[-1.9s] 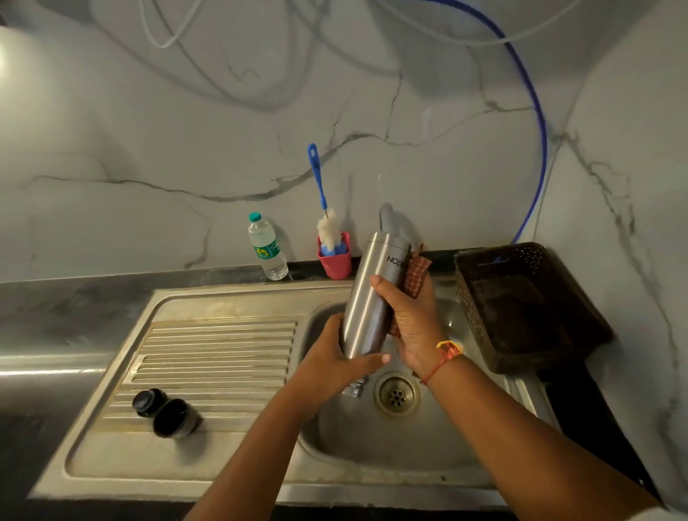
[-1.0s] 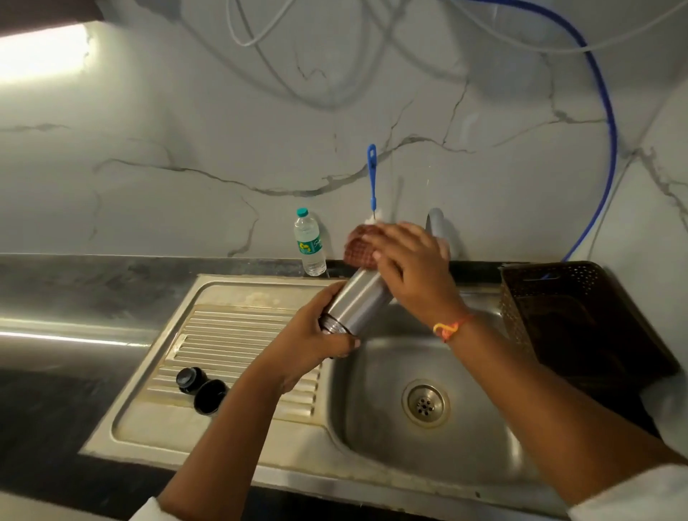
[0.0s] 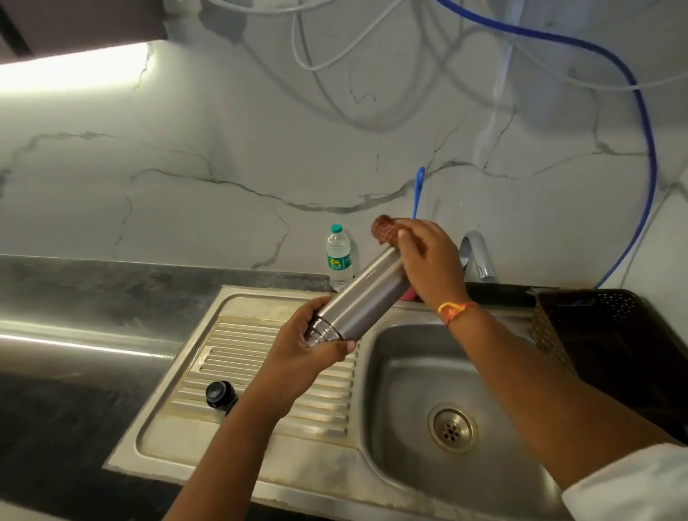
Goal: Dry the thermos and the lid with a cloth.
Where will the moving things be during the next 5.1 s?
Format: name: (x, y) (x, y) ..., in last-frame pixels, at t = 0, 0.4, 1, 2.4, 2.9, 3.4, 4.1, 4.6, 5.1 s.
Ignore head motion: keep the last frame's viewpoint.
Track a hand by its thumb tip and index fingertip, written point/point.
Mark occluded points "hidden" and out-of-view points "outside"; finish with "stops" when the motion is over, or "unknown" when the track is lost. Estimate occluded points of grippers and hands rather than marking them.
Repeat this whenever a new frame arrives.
stainless steel thermos: (365, 295) (369, 293) (376, 308) (365, 262) (352, 263) (327, 275) (363, 328) (398, 327) (388, 284)
red checked cloth: (386, 230) (409, 260) (413, 234) (400, 265) (395, 288) (396, 275) (414, 326) (436, 311) (417, 270)
left hand: (355, 351)/(340, 306) (367, 354)/(356, 306) (370, 364)/(355, 307) (393, 280)/(371, 267) (371, 271)/(358, 265) (355, 278)/(351, 272) (395, 308)/(370, 291) (400, 320)/(401, 294) (390, 280)/(386, 259)
right hand: (401, 231)/(392, 226) (407, 241)/(383, 247) (424, 229)/(401, 230) (402, 266)/(388, 250) (399, 278)/(383, 270) (394, 286)/(388, 283) (403, 303)/(381, 298) (438, 270)/(405, 282) (422, 271)/(409, 265)

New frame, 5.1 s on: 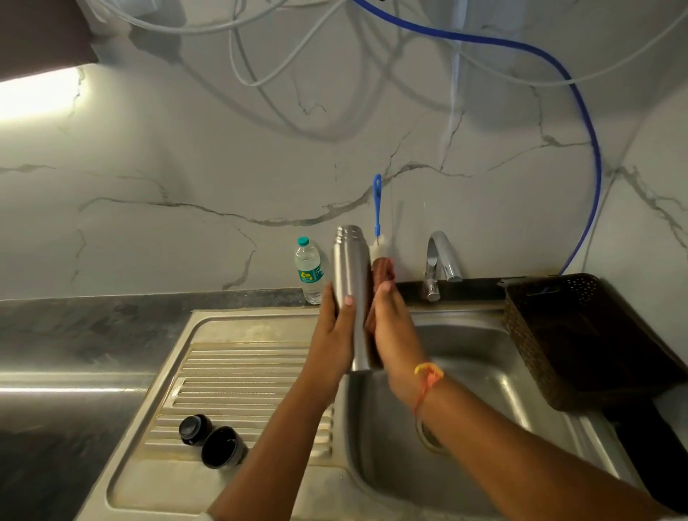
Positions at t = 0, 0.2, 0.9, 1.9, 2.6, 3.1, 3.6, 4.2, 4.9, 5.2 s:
stainless steel thermos: (353, 298) (340, 293) (338, 318) (321, 297) (319, 307) (326, 310) (393, 372) (489, 398) (474, 398) (449, 383)
red checked cloth: (381, 279) (362, 303) (333, 264) (352, 309) (367, 292) (357, 270) (428, 308) (561, 317) (564, 336) (566, 340)
left hand: (354, 294)/(348, 272) (341, 295)/(338, 275) (318, 290)/(354, 295) (312, 276)/(326, 281) (296, 281)/(328, 287) (310, 289)/(337, 292) (400, 352)/(398, 351) (486, 369)/(493, 392) (473, 374)/(469, 377) (457, 372)/(441, 365)
right hand: (384, 281)/(373, 275) (366, 299)/(366, 277) (347, 274)/(337, 250) (353, 313)/(351, 282) (369, 291)/(361, 278) (364, 273)/(353, 266) (431, 293)/(403, 296) (573, 299)/(547, 306) (553, 343)/(563, 330) (542, 286)/(552, 284)

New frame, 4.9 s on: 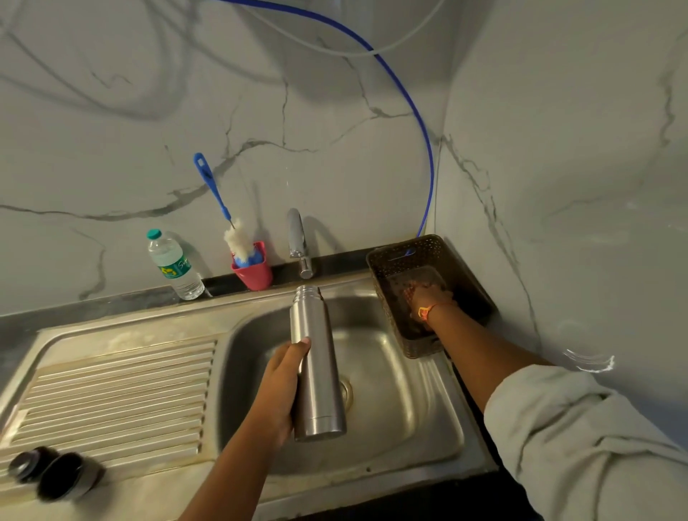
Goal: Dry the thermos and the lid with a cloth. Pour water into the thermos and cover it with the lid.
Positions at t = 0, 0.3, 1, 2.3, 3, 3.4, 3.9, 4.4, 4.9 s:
stainless steel thermos: (316, 365) (291, 356) (82, 370) (30, 379) stops
clear plastic water bottle with green label: (175, 265) (175, 265) (175, 265) (175, 265) (171, 269) (159, 308) (151, 377) (130, 391) (66, 387)
small teal bottle cap: (154, 233) (154, 233) (154, 233) (154, 233) (155, 244) (136, 264) (90, 312) (41, 352) outside
left hand: (309, 343)/(312, 346) (291, 344)/(285, 340) (107, 381)/(75, 356) (126, 369)/(111, 362) (135, 345)/(129, 339) (115, 319)/(115, 311) (100, 314)/(127, 307) (72, 343)/(85, 340) (5, 340)/(22, 333)
right hand: (407, 300)/(418, 287) (375, 250)/(386, 248) (31, 390)/(54, 331) (144, 296)/(175, 280) (153, 277)/(179, 258) (134, 310)/(157, 287) (113, 363)/(121, 334) (70, 411)/(104, 356) (5, 413)/(42, 352)

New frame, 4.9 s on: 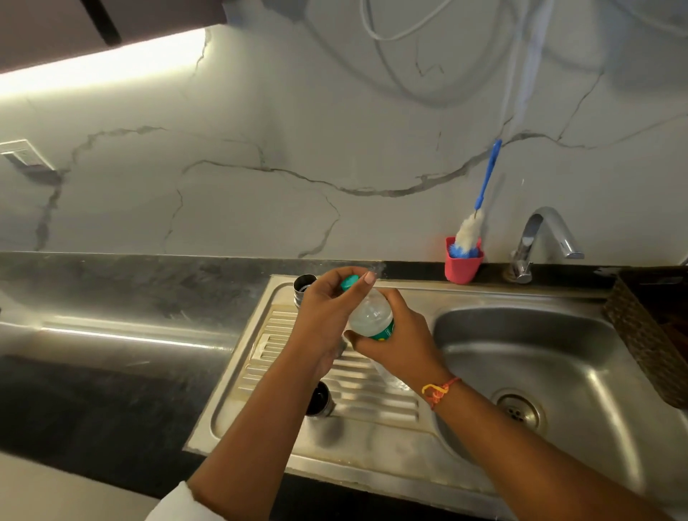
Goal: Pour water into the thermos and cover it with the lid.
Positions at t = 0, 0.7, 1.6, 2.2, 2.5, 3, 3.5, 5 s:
clear plastic water bottle with green label: (377, 328) (342, 320) (350, 300) (347, 290) (350, 284) (353, 279) (354, 274) (353, 265)
small teal bottle cap: (349, 283) (252, 277) (273, 282) stops
left hand: (369, 277)/(368, 274) (269, 277)/(274, 274) (288, 284)/(294, 280) (285, 279)/(290, 276) stops
right hand: (344, 335)/(365, 294) (313, 328)/(334, 290) (327, 316)/(338, 269) (331, 307)/(333, 260) (335, 304)/(335, 257) (340, 299)/(337, 253) (342, 296)/(337, 249) (338, 291)/(329, 245)

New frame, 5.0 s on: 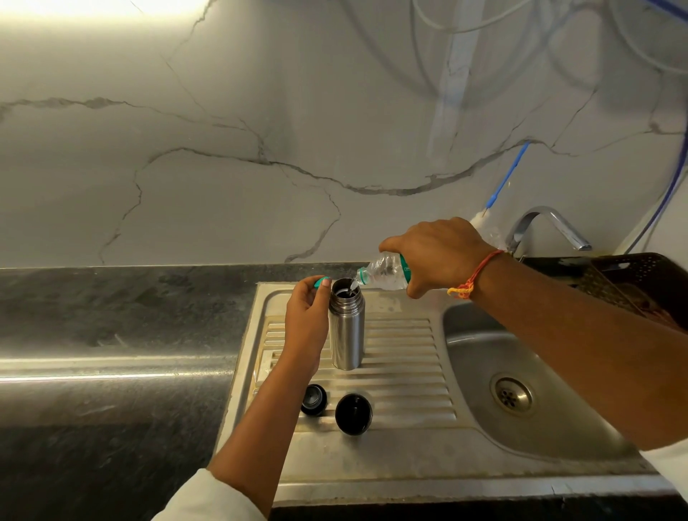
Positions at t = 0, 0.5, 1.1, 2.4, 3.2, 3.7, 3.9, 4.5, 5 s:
clear plastic water bottle with green label: (414, 264) (413, 262) (413, 259) (413, 255) (405, 244) (402, 280) (410, 298) (471, 305) (494, 300)
small teal bottle cap: (319, 283) (317, 284) (319, 282) (320, 282) (320, 280) (313, 264) (349, 247) (444, 252) (468, 235)
left hand: (326, 283)/(327, 280) (324, 282)/(326, 280) (326, 280)/(328, 279) (326, 280)/(329, 279) (328, 280)/(328, 278) (324, 265)/(320, 259) (357, 249)/(355, 245) (446, 255)/(444, 254) (458, 241)/(461, 240)
right hand: (402, 293)/(381, 244) (402, 290)/(380, 241) (403, 285)/(377, 235) (402, 276)/(374, 230) (392, 242)/(361, 230) (380, 302)/(387, 255) (376, 309)/(387, 266) (439, 310)/(446, 270) (471, 287)/(468, 265)

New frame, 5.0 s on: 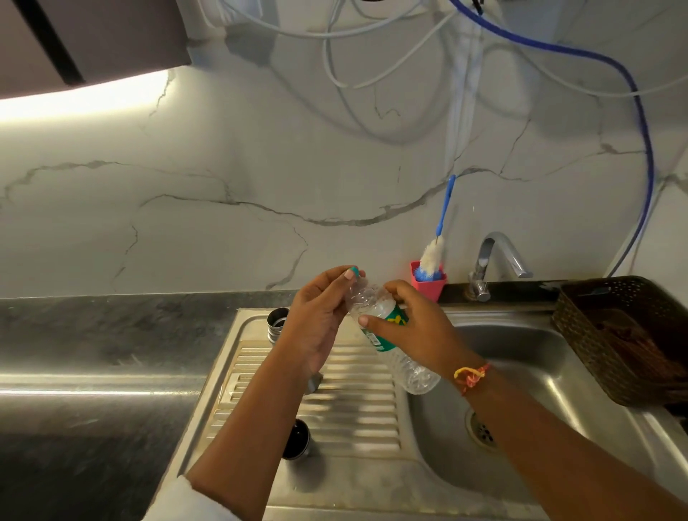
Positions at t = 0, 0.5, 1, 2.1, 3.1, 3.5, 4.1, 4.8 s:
clear plastic water bottle with green label: (389, 331) (394, 351) (367, 284) (368, 268) (366, 274) stops
small teal bottle cap: (354, 271) (357, 278) (379, 260) (367, 239) (366, 243) stops
black thermos stopper lid: (262, 422) (262, 422) (262, 422) (262, 422) (262, 422) (262, 422) (259, 423) (254, 383)
left hand: (351, 276)/(361, 274) (349, 281)/(367, 278) (355, 307)/(341, 297) (364, 306)/(344, 297) (368, 310)/(346, 298) (367, 337)/(346, 318) (259, 444)/(251, 411) (238, 386)/(249, 385)
right hand: (360, 319)/(373, 297) (376, 304)/(354, 319) (359, 283)/(378, 260) (357, 259)/(378, 244) (360, 266)/(381, 245) (353, 286)/(377, 270) (279, 451)/(292, 413) (252, 432)/(277, 378)

